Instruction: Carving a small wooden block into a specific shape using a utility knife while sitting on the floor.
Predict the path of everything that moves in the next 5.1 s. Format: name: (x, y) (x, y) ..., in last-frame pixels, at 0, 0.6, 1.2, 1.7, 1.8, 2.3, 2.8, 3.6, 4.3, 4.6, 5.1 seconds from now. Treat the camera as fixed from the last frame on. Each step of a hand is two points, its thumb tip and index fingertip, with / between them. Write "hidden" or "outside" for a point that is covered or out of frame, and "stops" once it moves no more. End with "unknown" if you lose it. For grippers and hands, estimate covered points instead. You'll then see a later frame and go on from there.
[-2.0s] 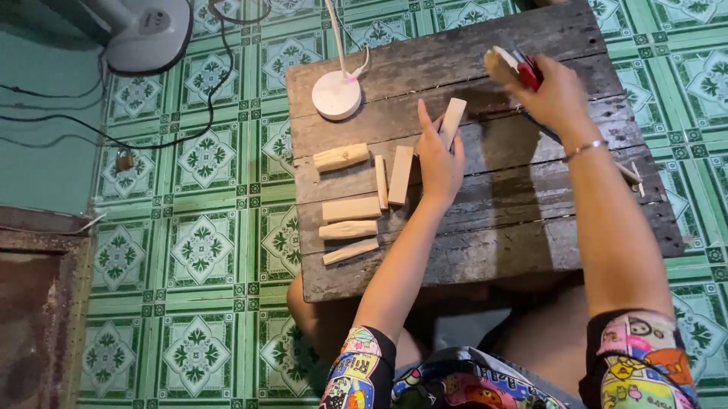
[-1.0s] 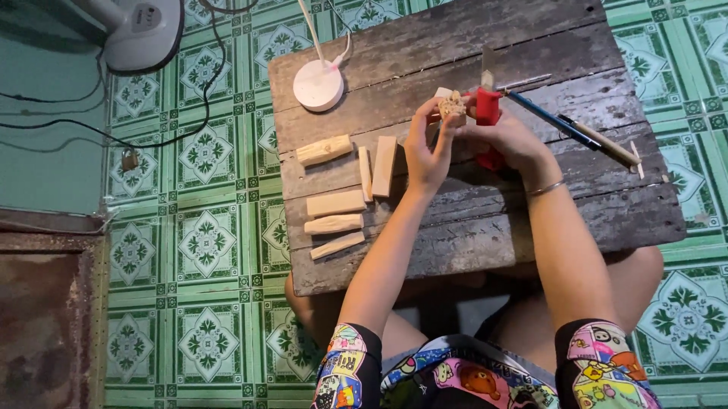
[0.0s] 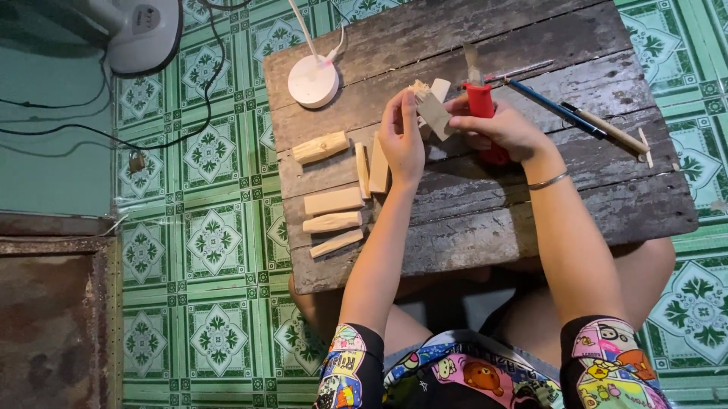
wooden block with a splintered end: (431, 110) (424, 93) (419, 94) (423, 92) (423, 91) (410, 87) (406, 82) (411, 85) (414, 86) (414, 85) (410, 100)
red utility knife: (481, 106) (494, 98) (510, 86) (488, 90) (484, 92) (475, 92) (471, 94) (462, 98) (458, 99) (454, 101) (460, 106)
left hand: (410, 98)/(415, 91) (434, 106)/(412, 81) (434, 105)/(414, 82) (438, 103)/(412, 81) (440, 104)/(412, 81) (431, 100)/(396, 81) (414, 99)/(392, 77) (413, 96)/(402, 77) (415, 96)/(403, 76) (416, 96)/(404, 77) (411, 101)/(405, 94)
right hand: (453, 124)/(450, 112) (455, 103)/(451, 91) (478, 82)/(486, 81) (468, 93)/(470, 88) (467, 98)/(468, 88) (465, 102)/(459, 85) (458, 104)/(459, 87) (453, 115)/(455, 91) (451, 118)/(452, 96) (446, 121)/(445, 98) (454, 117)/(451, 98)

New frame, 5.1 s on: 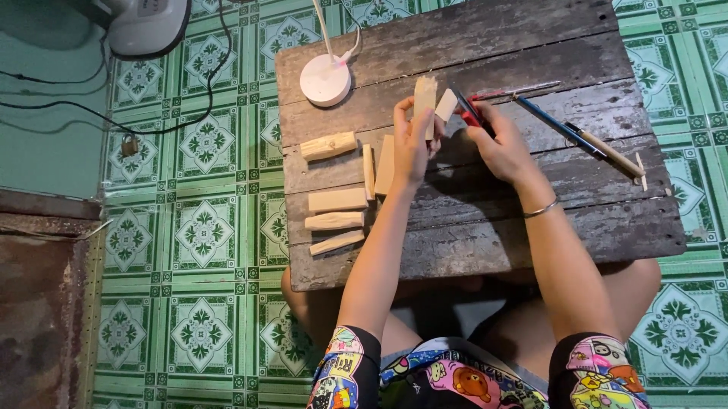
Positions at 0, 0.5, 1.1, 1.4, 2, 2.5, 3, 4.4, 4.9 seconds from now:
wooden block with a splintered end: (424, 107) (422, 105) (424, 106) (429, 107) (429, 107) (436, 107) (447, 116) (464, 118) (429, 108)
red utility knife: (472, 117) (458, 137) (463, 144) (467, 139) (467, 140) (472, 138) (495, 110) (519, 103) (467, 143)
left hand: (425, 108)/(418, 100) (407, 96)/(429, 117) (408, 90)/(438, 98) (415, 101)/(434, 90) (411, 103)/(424, 84) (417, 107)/(433, 84) (427, 111)/(442, 87) (445, 115)/(463, 87) (411, 106)/(424, 80)
right hand: (466, 127)/(463, 109) (446, 141)/(465, 145) (444, 152)/(464, 139) (449, 146)/(467, 135) (450, 145)/(473, 149) (455, 143)/(475, 141) (479, 115)/(489, 121) (504, 99)/(508, 111) (451, 149)/(476, 155)

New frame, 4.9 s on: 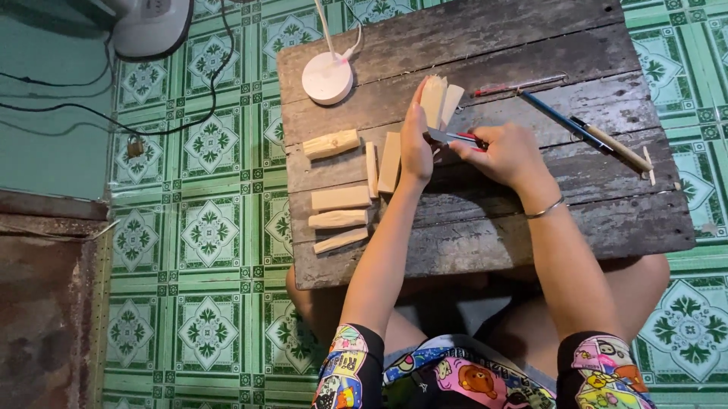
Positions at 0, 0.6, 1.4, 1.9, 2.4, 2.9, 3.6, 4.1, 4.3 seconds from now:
wooden block with a splintered end: (431, 107) (436, 106) (441, 108) (436, 109) (440, 110) (446, 114) (433, 109) stops
red utility knife: (470, 141) (472, 138) (476, 134) (470, 143) (473, 138) (485, 127) (485, 124) (465, 147) (460, 143)
left hand: (413, 105)/(426, 78) (418, 105)/(431, 79) (418, 104)/(430, 80) (416, 109)/(431, 82) (420, 107)/(436, 77) (427, 110)/(446, 83) (420, 104)/(444, 101) (418, 102)/(438, 87) (415, 95)/(432, 91)
right hand: (454, 148)/(479, 153) (454, 144)/(483, 150) (460, 141)/(486, 148) (453, 152)/(469, 144) (455, 147)/(471, 135) (464, 131)/(475, 125) (467, 121)/(480, 135) (451, 142)/(479, 153) (458, 132)/(485, 160)

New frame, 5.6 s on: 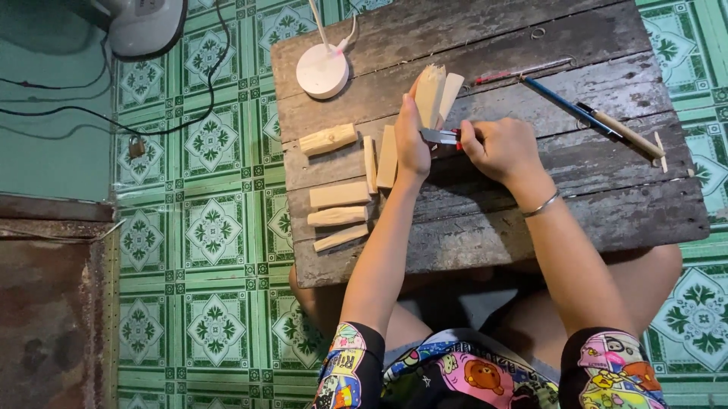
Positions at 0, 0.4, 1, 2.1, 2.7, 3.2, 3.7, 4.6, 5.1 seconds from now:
wooden block with a splintered end: (429, 98) (433, 98) (443, 101) (429, 97) (435, 101) (440, 103) (430, 100) (454, 110) (427, 101)
red utility knife: (460, 139) (461, 137) (475, 123) (471, 128) (467, 134) (478, 121) (472, 126) (520, 90) (485, 113)
left hand: (406, 97)/(427, 74) (409, 97)/(429, 72) (417, 98)/(440, 74) (414, 89)/(448, 100) (420, 91)/(444, 95) (424, 93)/(444, 77) (413, 92)/(428, 75) (438, 106)/(455, 87) (411, 94)/(444, 111)
right hand: (464, 125)/(479, 152) (465, 122)/(486, 148) (485, 109)/(496, 140) (451, 135)/(474, 127) (447, 146)/(472, 133) (457, 127)/(481, 124) (455, 136)/(474, 135) (505, 85)/(510, 107) (467, 114)/(489, 131)

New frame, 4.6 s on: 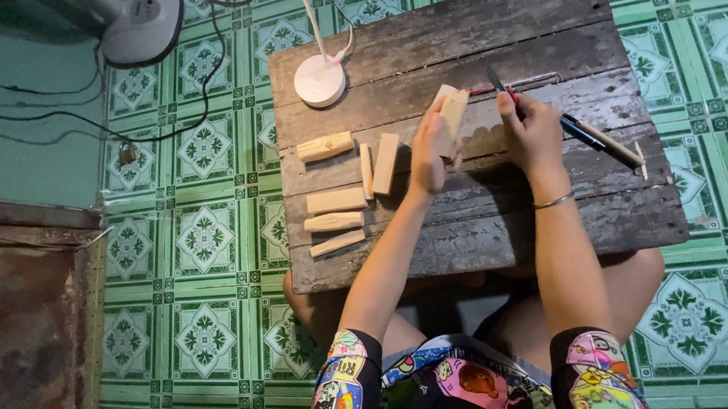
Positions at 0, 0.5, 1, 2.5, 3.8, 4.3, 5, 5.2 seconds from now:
wooden block with a splintered end: (450, 119) (425, 111) stops
red utility knife: (513, 101) (480, 122) (472, 132) (465, 141) stops
left hand: (436, 116)/(451, 98) (409, 104)/(441, 121) (413, 101)/(433, 92) (411, 103)/(436, 108) (411, 103)/(433, 103) stops
right hand: (499, 96)/(504, 117) (463, 124)/(485, 139) (456, 139)/(477, 141) (449, 150)/(473, 153) stops

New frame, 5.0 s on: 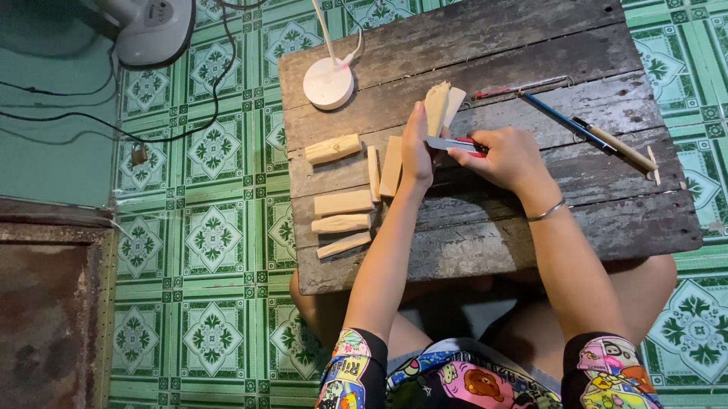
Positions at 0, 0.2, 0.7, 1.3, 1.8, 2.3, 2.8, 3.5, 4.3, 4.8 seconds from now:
wooden block with a splintered end: (436, 111) (436, 111) (432, 110) (432, 108) (435, 109) (437, 109) (438, 108) (445, 115) (447, 119) (473, 136)
red utility knife: (469, 145) (469, 146) (468, 148) (469, 144) (470, 143) (472, 141) (472, 138) (480, 133) (490, 127) (540, 101)
left hand: (419, 104)/(441, 100) (419, 104)/(441, 100) (415, 103)/(435, 94) (415, 102)/(434, 86) (415, 103)/(435, 88) (417, 103)/(436, 87) (417, 102)/(437, 86) (425, 109)/(449, 94) (429, 113)/(454, 102) (453, 129)/(473, 117)
right hand: (452, 155)/(475, 157) (451, 154)/(476, 156) (451, 158)/(480, 159) (452, 155)/(473, 149) (452, 155)/(472, 141) (452, 156)/(473, 139) (453, 151)/(474, 135) (461, 144)/(482, 125) (464, 135)/(487, 127) (521, 91)/(525, 114)

